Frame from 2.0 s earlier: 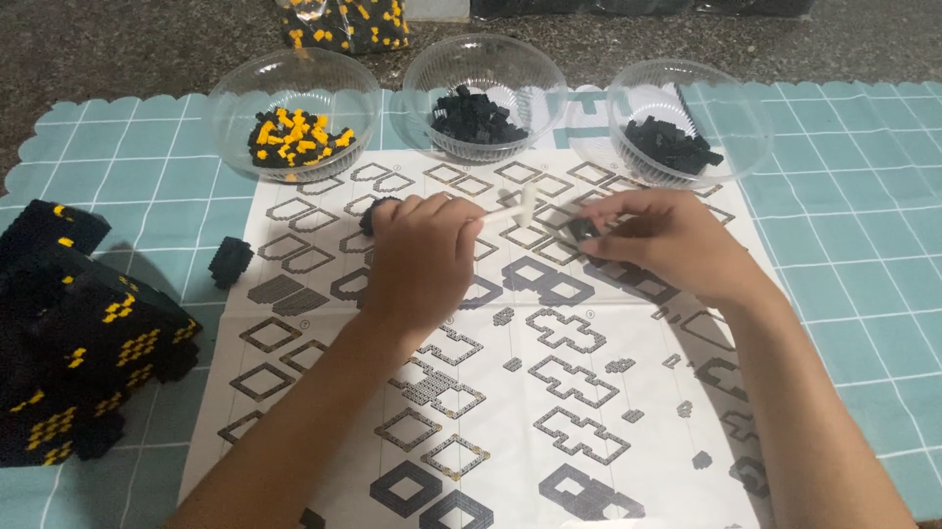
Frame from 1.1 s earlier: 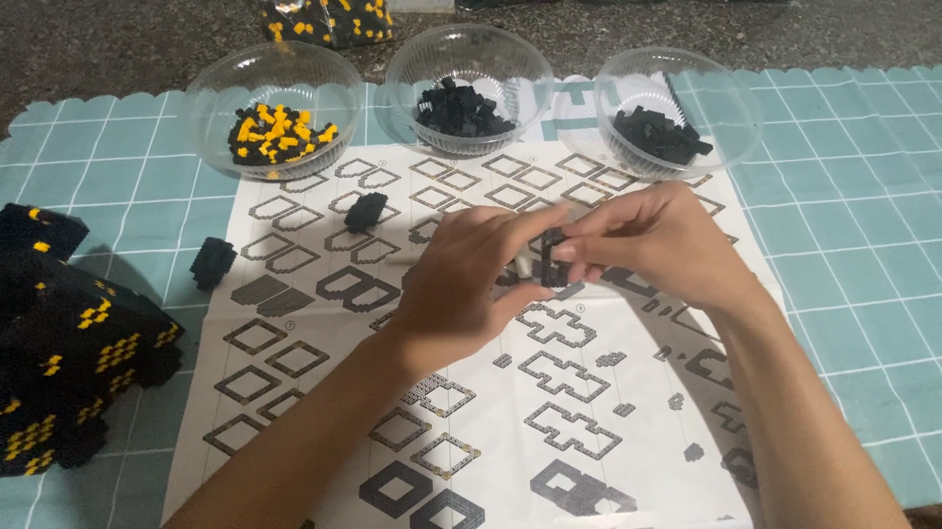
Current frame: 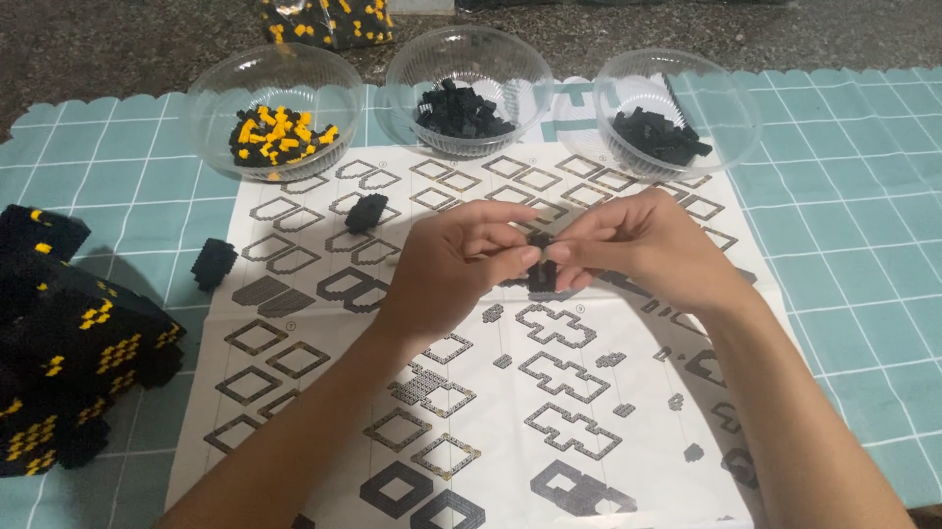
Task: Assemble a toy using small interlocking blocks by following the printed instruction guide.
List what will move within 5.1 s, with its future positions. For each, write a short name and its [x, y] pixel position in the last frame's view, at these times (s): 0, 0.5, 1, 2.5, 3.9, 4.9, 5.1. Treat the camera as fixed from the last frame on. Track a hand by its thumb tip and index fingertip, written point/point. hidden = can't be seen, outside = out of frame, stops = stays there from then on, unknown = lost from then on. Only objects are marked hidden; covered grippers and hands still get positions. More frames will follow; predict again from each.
black rectangular block frame: [542, 264] [499, 239] [460, 204] [416, 242] [420, 246] [429, 247] [429, 247]
left hand: [532, 255]/[537, 219] [489, 226]/[506, 205] [452, 195]/[455, 168] [427, 220]/[422, 205] [433, 225]/[426, 215] [434, 188]/[413, 223] [427, 183]/[422, 217]
right hand: [552, 256]/[545, 265] [562, 212]/[556, 224] [567, 213]/[556, 209] [596, 214]/[600, 240] [604, 198]/[588, 233] [602, 200]/[586, 236] [601, 201]/[584, 243]

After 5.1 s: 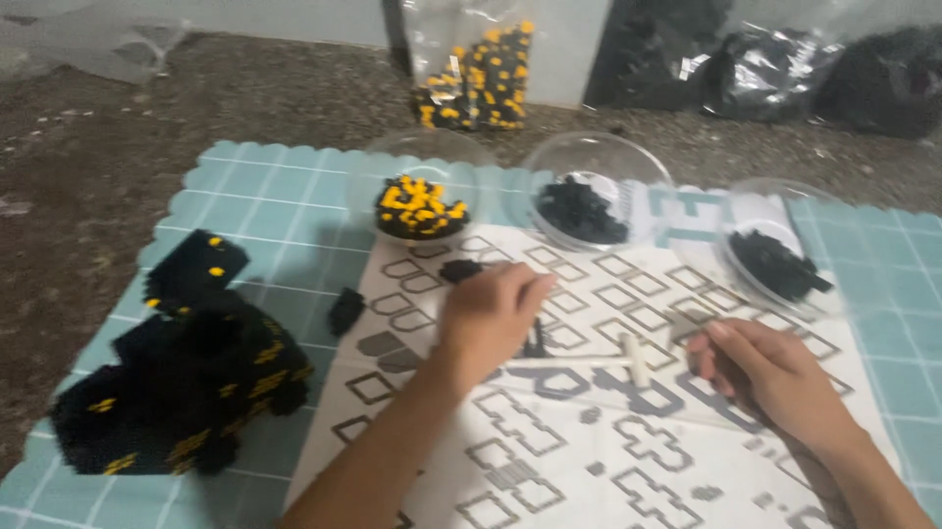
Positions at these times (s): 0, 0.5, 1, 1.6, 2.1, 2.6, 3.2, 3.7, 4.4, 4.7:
left hand: [547, 279]/[530, 303] [558, 258]/[563, 195] [531, 267]/[569, 233] [540, 259]/[563, 235] [563, 249]/[578, 237] [765, 251]/[759, 244] [827, 223]/[845, 229] [683, 357]/[684, 347] [653, 345]/[657, 324] [656, 341]/[661, 323]
right hand: [711, 324]/[685, 360] [670, 306]/[681, 354] [614, 185]/[586, 174] [587, 203]/[582, 190] [675, 277]/[665, 271] [737, 298]/[722, 289] [727, 301]/[716, 305] [697, 324]/[685, 323] [688, 343]/[672, 322] [679, 341]/[664, 317]

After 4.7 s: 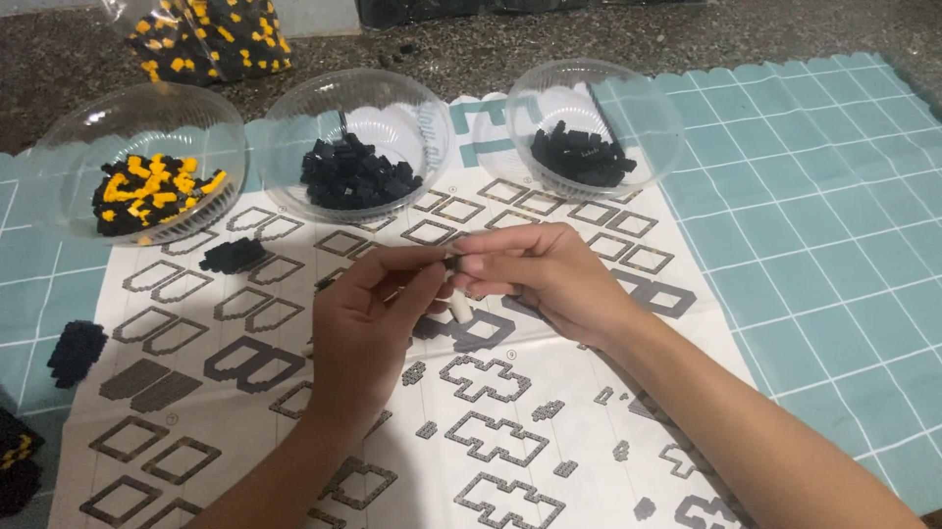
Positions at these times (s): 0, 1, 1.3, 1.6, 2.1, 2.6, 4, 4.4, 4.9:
small white toy hammer: [458, 306] [458, 306] [458, 306] [458, 306] [458, 306] [458, 306] [437, 254] [459, 250] [458, 264]
small black block strip: [450, 264] [455, 263] [455, 263] [456, 264] [454, 266] [454, 269] [467, 278] [463, 277] [474, 281]
left hand: [436, 274]/[441, 252] [429, 276]/[434, 261] [430, 279]/[434, 259] [430, 280]/[435, 261] [429, 279]/[433, 267] [435, 281]/[436, 273] [400, 275]/[420, 258] [404, 296]/[431, 265] [389, 305]/[432, 261]
right hand: [471, 266]/[456, 244] [478, 275]/[468, 249] [477, 276]/[467, 248] [479, 278]/[471, 249] [472, 282]/[459, 238] [473, 284]/[461, 243] [484, 290]/[465, 261] [479, 296]/[465, 238] [475, 293]/[463, 236]

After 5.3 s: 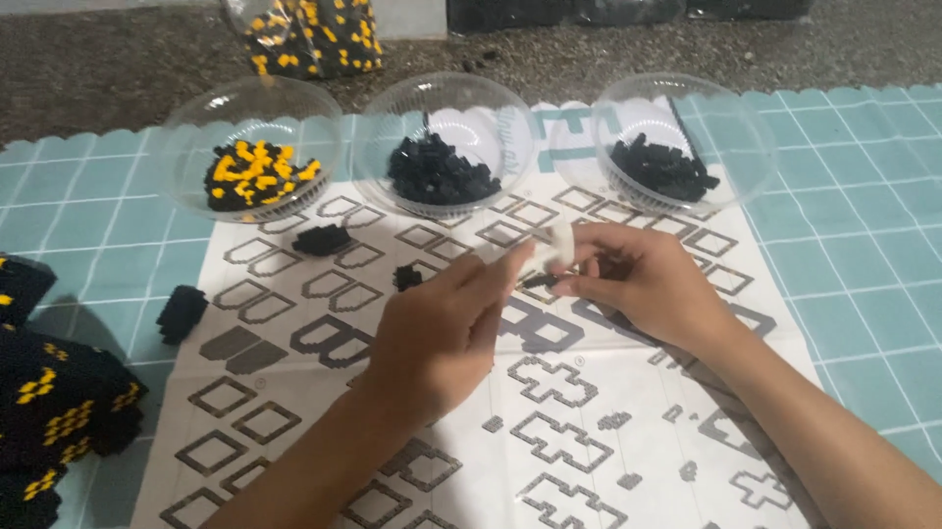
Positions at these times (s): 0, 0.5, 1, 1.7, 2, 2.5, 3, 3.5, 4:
small white toy hammer: [542, 254] [542, 259] [539, 276] [546, 273] [535, 270] [519, 250] [520, 237] [520, 237] hidden
small black block strip: [543, 281] [543, 282] [555, 290] [554, 286] [543, 285] [544, 279] [541, 288] [538, 287] [582, 241]
left hand: [499, 291]/[531, 247] [501, 289]/[531, 244] [492, 307]/[517, 269] [501, 301]/[521, 266] [492, 302]/[518, 262] [504, 282]/[510, 251] [519, 291]/[514, 260] [528, 299]/[515, 270] [601, 249]/[585, 202]
right hand: [562, 299]/[554, 245] [557, 298]/[550, 246] [558, 297]/[549, 244] [559, 297]/[550, 246] [560, 297]/[549, 247] [565, 300]/[545, 230] [564, 305]/[543, 227] [550, 306]/[531, 246] [604, 242]/[593, 241]

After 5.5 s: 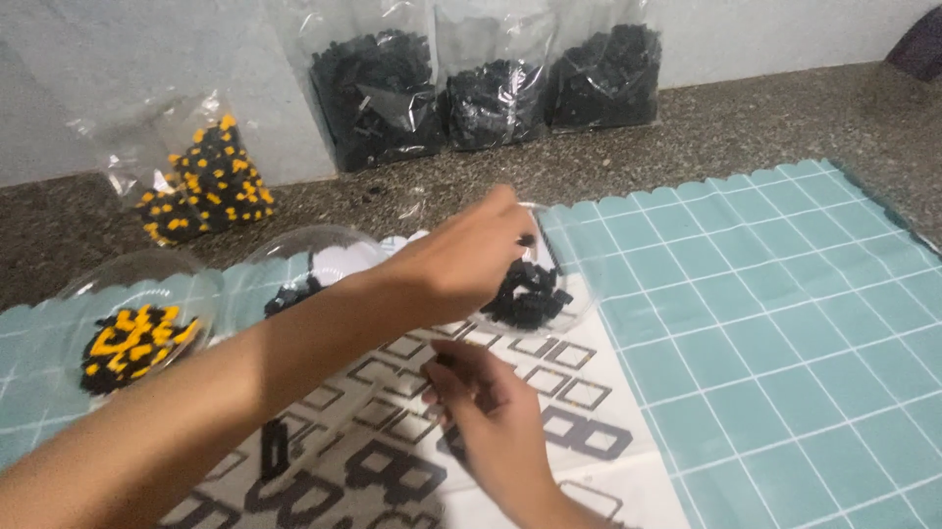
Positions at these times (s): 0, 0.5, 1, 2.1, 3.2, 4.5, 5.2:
small black block strip: [443, 360] [425, 376] [406, 404] [392, 420] [390, 417] [387, 421] [394, 431]
small black block: [525, 241] [378, 458] [372, 440] [384, 432] [379, 432] [380, 436] [387, 442]
left hand: [529, 240]/[530, 275] [387, 480]/[401, 454] [358, 461]/[369, 424] [372, 451]/[357, 420] [366, 453]/[352, 423] [365, 453]/[353, 424] [377, 460]/[364, 433]
right hand: [437, 370]/[432, 353] [426, 378]/[422, 360] [406, 407]/[407, 383] [395, 438]/[392, 398] [403, 428]/[400, 392] stops

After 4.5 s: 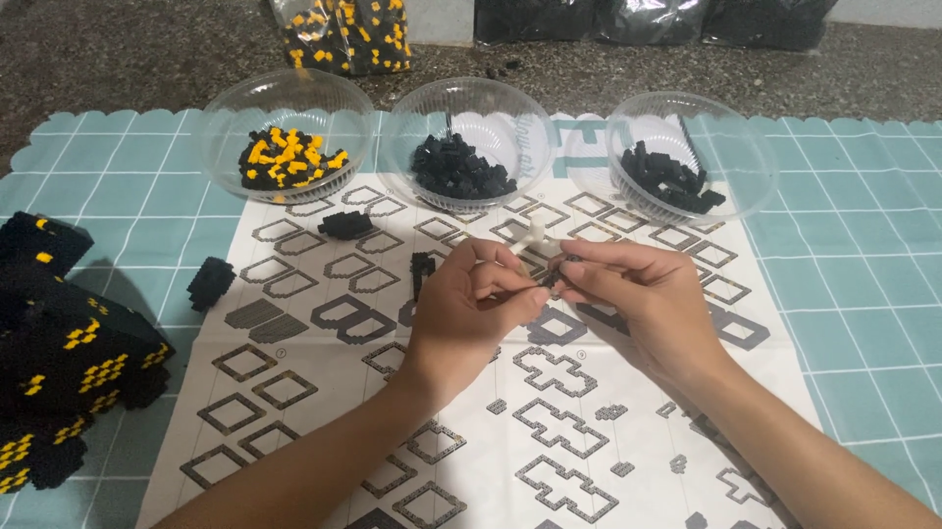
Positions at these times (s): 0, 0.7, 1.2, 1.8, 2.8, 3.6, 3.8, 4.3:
small white toy hammer: [524, 242] [523, 242] [523, 244] [507, 242] [529, 242] [546, 251] [542, 259] [540, 259]
small black block strip: [555, 266] [555, 279] [554, 281] [550, 286] [556, 268] [565, 262] stops
small black block: [545, 279] [547, 288] [547, 289] [534, 293] [536, 262] hidden hidden hidden
left hand: [531, 290]/[511, 267] [539, 300]/[518, 278] [536, 301]/[517, 280] [472, 264]/[472, 234] [493, 278]/[492, 304] [504, 295]/[492, 298] [499, 302]/[486, 306] [504, 301]/[487, 310]
right hand: [570, 278]/[562, 249] [572, 280]/[564, 250] [568, 286]/[562, 252] [556, 294]/[554, 269] [570, 288]/[567, 250] [574, 282]/[576, 236] stops

